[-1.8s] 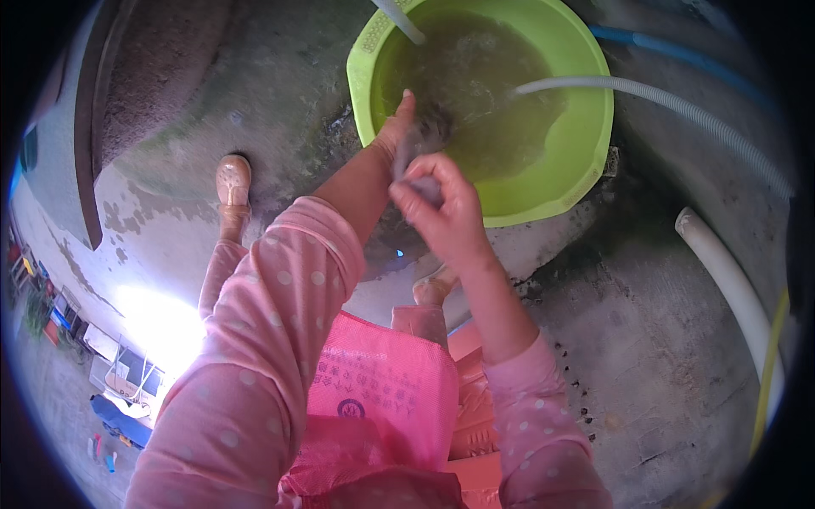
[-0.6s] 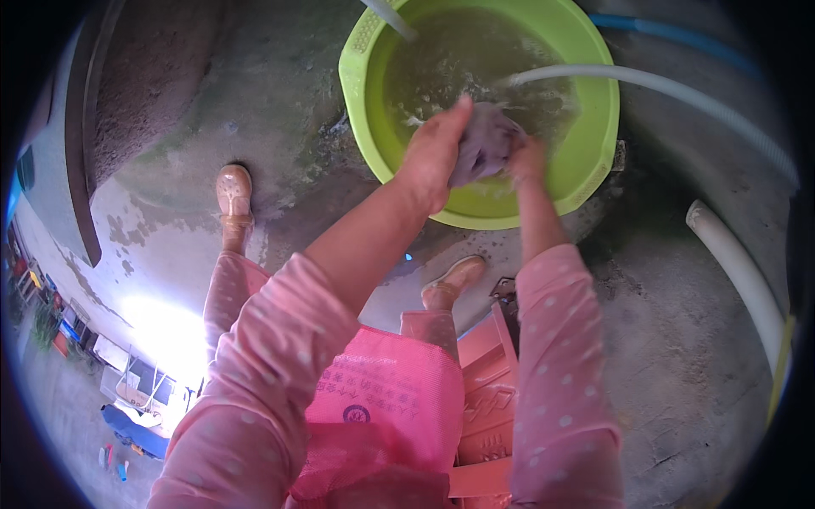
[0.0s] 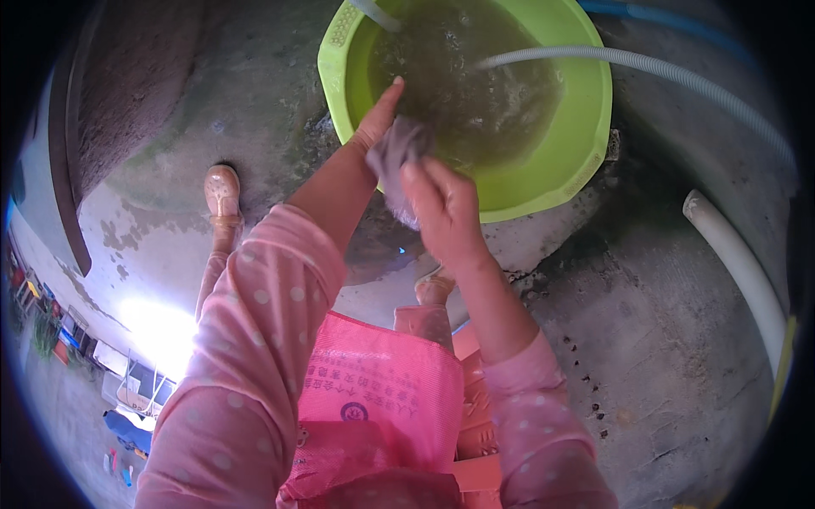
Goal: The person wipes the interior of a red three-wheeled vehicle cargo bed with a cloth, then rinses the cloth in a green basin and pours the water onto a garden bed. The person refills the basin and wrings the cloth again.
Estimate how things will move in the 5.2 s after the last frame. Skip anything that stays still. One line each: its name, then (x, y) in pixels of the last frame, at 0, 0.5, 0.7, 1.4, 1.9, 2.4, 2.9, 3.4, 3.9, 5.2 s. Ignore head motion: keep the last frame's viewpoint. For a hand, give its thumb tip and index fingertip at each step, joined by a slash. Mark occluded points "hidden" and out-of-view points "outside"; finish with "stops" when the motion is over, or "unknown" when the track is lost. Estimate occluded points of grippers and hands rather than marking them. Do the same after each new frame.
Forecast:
light purple cloth: (399, 163) (454, 115) (440, 126) (458, 107) (486, 190) (461, 204) (518, 198) (373, 203) (370, 249) (312, 239)
green plastic basin: (465, 92) (465, 92) (465, 92) (465, 92) (465, 92) (465, 92) (465, 92) (465, 92) (497, 172) (396, 159)
white corrugated hose: (649, 65) (649, 65) (649, 65) (649, 65) (649, 65) (649, 65) (649, 65) (649, 65) (649, 65) (671, 179)
left hand: (403, 80)/(433, 107) (404, 95)/(390, 115) (427, 86)/(426, 114) (415, 108)/(410, 120) (452, 164)/(456, 149) (430, 154)/(462, 175) (518, 210)/(518, 195) (366, 169)/(342, 141) (365, 196)/(365, 180) (302, 198)/(301, 193)
right hand: (407, 162)/(404, 178) (506, 106)/(540, 107) (434, 134)/(446, 126) (485, 133)/(504, 121) (522, 218)/(521, 179) (459, 204)/(497, 184) (514, 187)/(498, 183) (479, 203)/(483, 204) (474, 231)/(485, 229) (676, 217)/(665, 209)

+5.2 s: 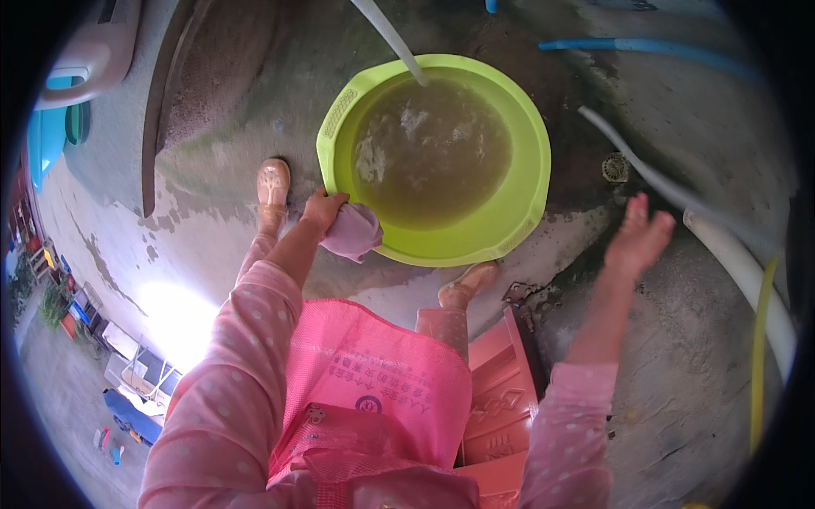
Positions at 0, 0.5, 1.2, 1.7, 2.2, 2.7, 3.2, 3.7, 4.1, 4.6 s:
light purple cloth: (352, 232) (351, 250) (290, 455) (171, 441) (141, 451) (155, 452) (191, 473) (242, 497) outside outside
green plastic basin: (433, 160) (437, 186) (344, 440) (128, 384) (96, 430) (131, 452) (184, 484) (253, 507) outside outside
white corrugated hose: (669, 190) (665, 58) (665, 58) (665, 58) hidden hidden hidden hidden hidden hidden
left hand: (347, 195)/(345, 192) (346, 215)/(344, 203) (256, 441)/(254, 409) (148, 429)/(149, 414) (140, 454)/(140, 450) (165, 462)/(168, 459) (205, 483)/(205, 481) (255, 506)/(257, 504) outside outside
right hand: (663, 211)/(656, 208) (550, 197)/(546, 195) (603, 426)/(613, 392) (95, 363)/(87, 337) (53, 393)/(53, 388) (102, 425)/(105, 423) (174, 471)/(180, 472) (252, 504)/(258, 504) outside outside

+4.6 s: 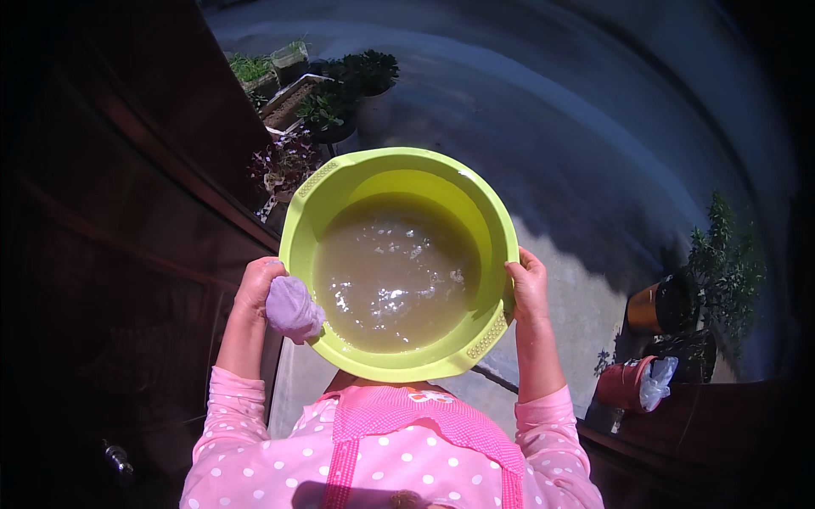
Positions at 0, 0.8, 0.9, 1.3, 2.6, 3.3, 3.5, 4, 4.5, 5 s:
light purple cloth: (294, 309) (526, 100) (501, 85) (464, 50) outside outside outside outside (250, 0) (239, 10)
green plastic basin: (397, 265) (575, 100) (551, 85) (502, 50) outside outside outside outside outside (233, 5)
left hand: (285, 272)/(287, 272) (515, 78)/(515, 78) (494, 66)/(494, 66) (457, 38)/(457, 39) outside outside outside outside (241, 3)/(241, 4) (230, 13)/(230, 15)
right hand: (509, 264)/(507, 247) (627, 121)/(621, 116) (606, 103)/(599, 99) (552, 61)/(548, 60) outside outside outside outside outside outside

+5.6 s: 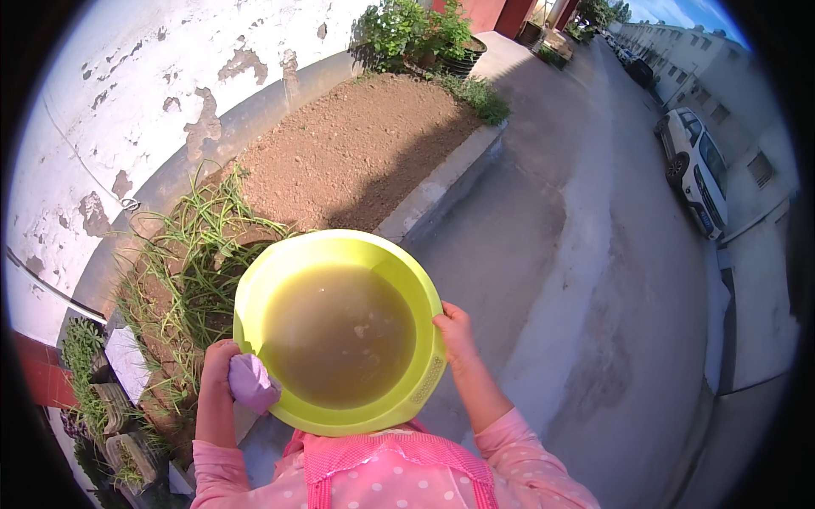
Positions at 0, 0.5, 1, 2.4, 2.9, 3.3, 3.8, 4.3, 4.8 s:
light purple cloth: (253, 383) (381, 225) (473, 151) (492, 128) (494, 134) (491, 132) (494, 132) (486, 128) (440, 73)
green plastic basin: (340, 333) (463, 211) (528, 153) (509, 123) (506, 126) (502, 125) (499, 118) (497, 120) (456, 72)
left hand: (240, 345)/(244, 340) (379, 198)/(382, 197) (472, 135)/(473, 134) (483, 121)/(482, 124) (483, 127)/(483, 130) (481, 125)/(481, 128) (483, 125)/(481, 127) (475, 121)/(475, 124) (436, 66)/(438, 68)
right hand: (435, 315)/(428, 299) (535, 230)/(530, 221) (578, 175)/(574, 170) (530, 120)/(529, 122) (523, 121)/(520, 121) (519, 120)/(517, 119) (517, 112)/(514, 111) (514, 113)/(511, 113) (471, 65)/(467, 64)

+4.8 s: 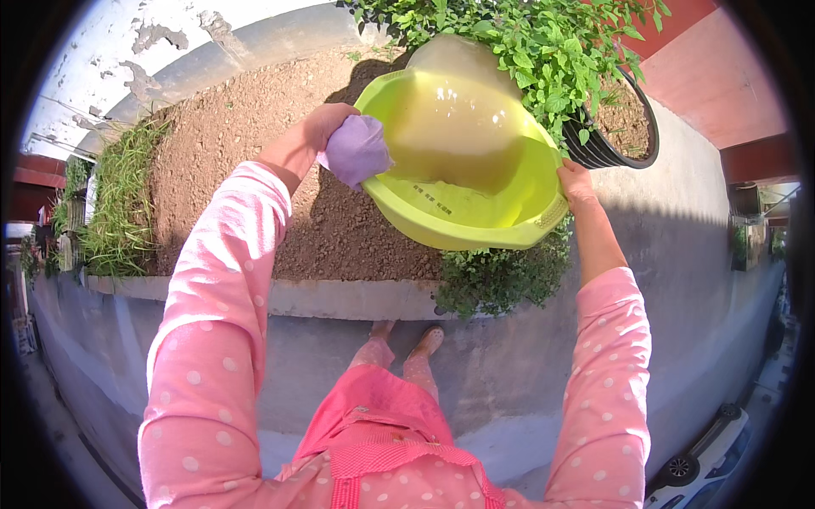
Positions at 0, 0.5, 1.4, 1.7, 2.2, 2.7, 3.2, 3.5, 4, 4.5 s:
light purple cloth: (355, 150) (344, 268) (402, 400) (407, 406) (375, 306) (344, 186) (382, 364) (413, 405) (436, 402) (424, 403)
green plastic basin: (461, 159) (446, 239) (485, 400) (485, 405) (462, 307) (441, 154) (466, 337) (480, 397) (501, 403) (488, 404)
left hand: (364, 120)/(372, 128) (341, 229)/(347, 219) (414, 374)/(415, 359) (419, 379)/(418, 363) (373, 274)/(376, 278) (332, 143)/(338, 134) (384, 330)/(383, 314) (422, 377)/(419, 362) (453, 377)/(451, 360) (438, 377)/(434, 362)
right hand: (558, 168)/(560, 156) (556, 266)/(564, 251) (542, 440)/(555, 431) (544, 444)/(556, 434) (552, 312)/(556, 301) (551, 184)/(564, 172) (545, 366)/(558, 355) (538, 424)/(536, 424) (546, 436)/(544, 435) (537, 434)/(535, 435)

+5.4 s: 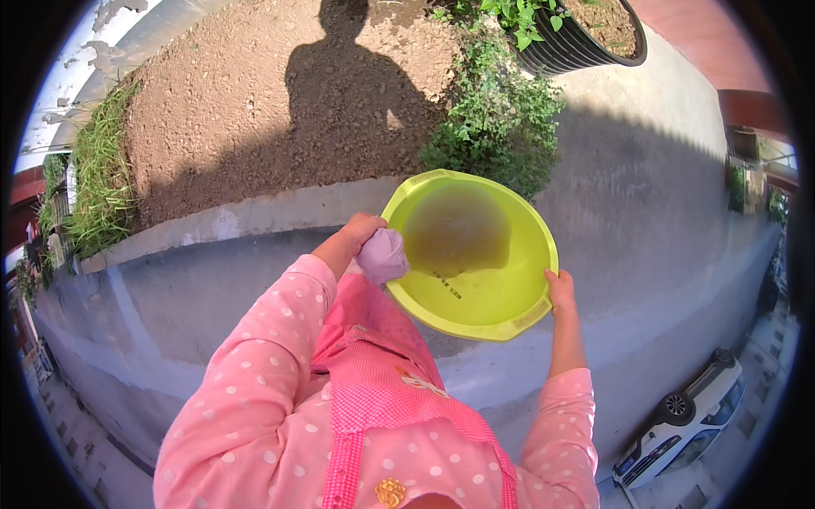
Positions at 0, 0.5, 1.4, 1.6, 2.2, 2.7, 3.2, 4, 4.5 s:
light purple cloth: (382, 255) (376, 209) (379, 203) (380, 217) (391, 290) (411, 327) (376, 330) (309, 322) (309, 320)
green plastic basin: (467, 256) (459, 222) (458, 197) (457, 199) (472, 279) (485, 319) (452, 314) (378, 279) (372, 278)
left hand: (386, 225)/(387, 227) (382, 183)/(385, 188) (378, 175)/(383, 177) (378, 188)/(383, 187) (401, 258)/(399, 251) (422, 296)/(419, 287) (378, 300)/(377, 289) (297, 293)/(297, 285) (296, 293)/(298, 285)
right hand: (546, 270)/(545, 272) (535, 229)/(544, 219) (539, 207)/(550, 196) (539, 211)/(554, 202) (541, 317)/(546, 318) (544, 353)/(548, 352) (530, 338)/(533, 337) (476, 275)/(484, 273) (463, 272)/(474, 268)

